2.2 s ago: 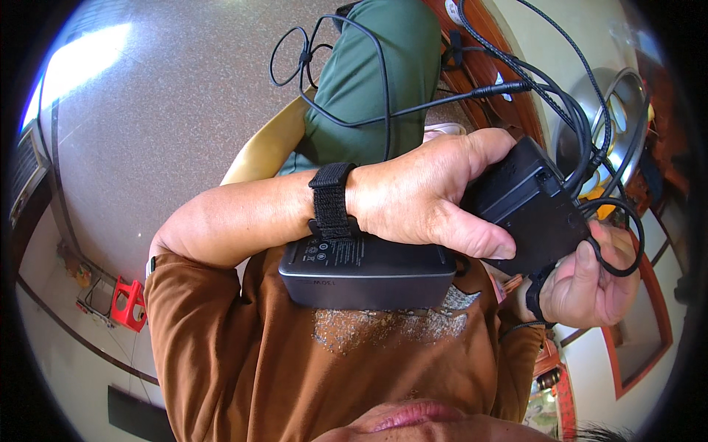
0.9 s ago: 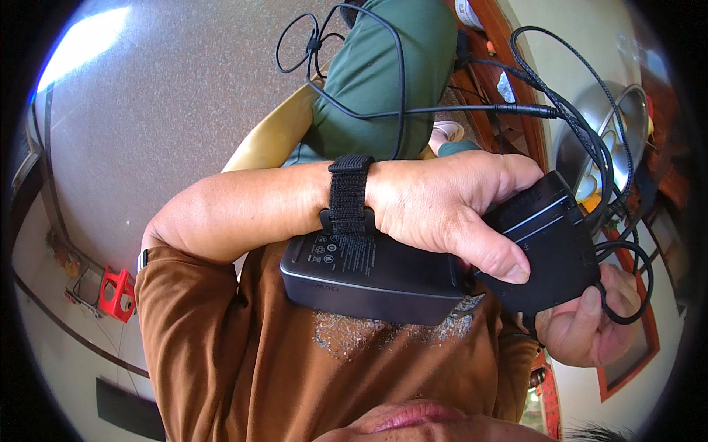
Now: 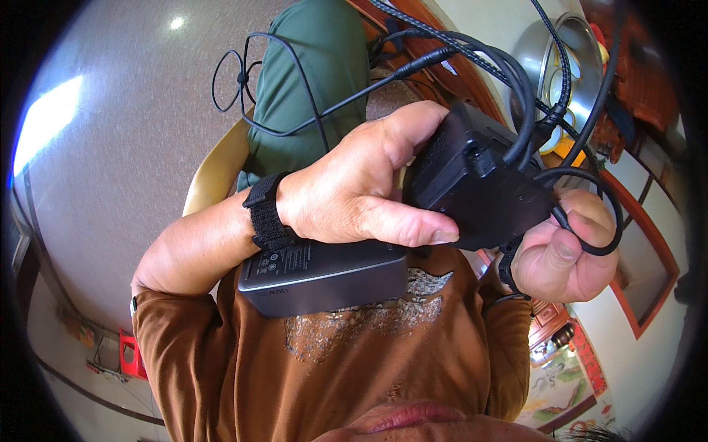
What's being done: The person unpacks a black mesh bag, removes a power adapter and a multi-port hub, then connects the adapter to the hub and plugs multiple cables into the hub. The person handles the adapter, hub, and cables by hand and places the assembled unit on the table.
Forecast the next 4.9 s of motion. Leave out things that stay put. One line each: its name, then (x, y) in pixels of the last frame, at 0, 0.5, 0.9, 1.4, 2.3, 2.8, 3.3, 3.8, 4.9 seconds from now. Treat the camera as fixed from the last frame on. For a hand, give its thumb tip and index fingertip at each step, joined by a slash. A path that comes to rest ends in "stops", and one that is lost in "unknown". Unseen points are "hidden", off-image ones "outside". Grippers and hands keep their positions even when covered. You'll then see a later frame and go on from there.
black multi-port hub: (478, 182) (476, 178) (469, 165) (463, 157) (456, 146) (454, 140) (451, 136) (453, 132) (456, 130)
gray power adapter brick: (323, 278) (337, 277) (336, 272) (328, 271) (332, 268) (332, 269) (332, 269) (333, 268) (329, 260)
short black cable with plug: (608, 197) (573, 236) (587, 203) (610, 150) (551, 141) (545, 134) (540, 134) (539, 128) (525, 30)
left hand: (457, 241)/(469, 146) (422, 250)/(466, 136) (448, 225)/(452, 129) (446, 209)/(429, 127) (445, 209)/(433, 116) (439, 201)/(436, 111) (433, 193)/(435, 105) (428, 186)/(429, 100) (450, 150)/(428, 110)
right hand: (561, 247)/(573, 212) (512, 243)/(549, 233) (530, 260)/(564, 228) (594, 234)/(613, 144) (495, 188)/(532, 168) (491, 170)/(515, 154) (488, 162)/(508, 157) (480, 154)/(505, 155) (497, 200)/(594, 146)

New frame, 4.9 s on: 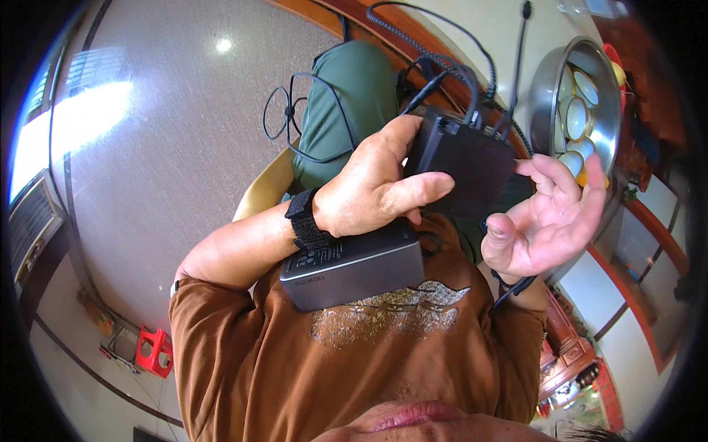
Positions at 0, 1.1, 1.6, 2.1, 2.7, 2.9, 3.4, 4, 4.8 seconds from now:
black multi-port hub: (462, 164) (406, 93) (459, 100) (431, 132) (437, 169) (428, 170) (398, 151) (429, 165) (209, 223)
gray power adapter brick: (352, 269) (362, 240) (465, 205) (503, 234) (499, 250) (497, 254) (490, 229) (468, 238) (304, 170)
short black cable with plug: (518, 69) outside outside (379, 41) (462, 76) (468, 79) (443, 56) (447, 73) (143, 41)
left hand: (454, 181)/(442, 147) (376, 106)/(395, 97) (449, 137)/(437, 77) (412, 159)/(431, 106) (380, 180)/(475, 143) (401, 160)/(466, 173) (330, 142)/(460, 137) (356, 153)/(444, 153) (246, 161)/(307, 117)
right hand: (491, 222)/(582, 167) (403, 250)/(386, 140) (459, 215)/(491, 139) (478, 240)/(553, 201) (473, 237)/(560, 259) (474, 245)/(553, 254) (466, 248)/(494, 285) (433, 302)/(446, 334) (445, 130)/(444, 124)

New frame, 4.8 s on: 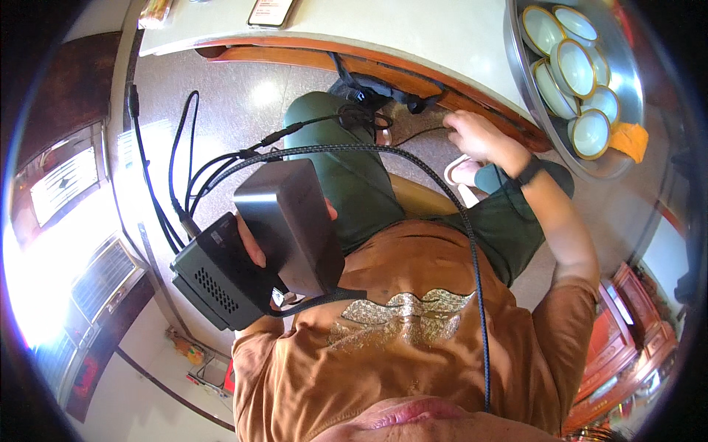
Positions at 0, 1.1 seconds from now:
black multi-port hub: (225, 274) (228, 259)
short black cable with plug: (147, 177) (162, 177)
left hand: (241, 230)/(284, 180) (251, 246)/(284, 187)
right hand: (450, 135)/(449, 128) (378, 92)/(374, 89)

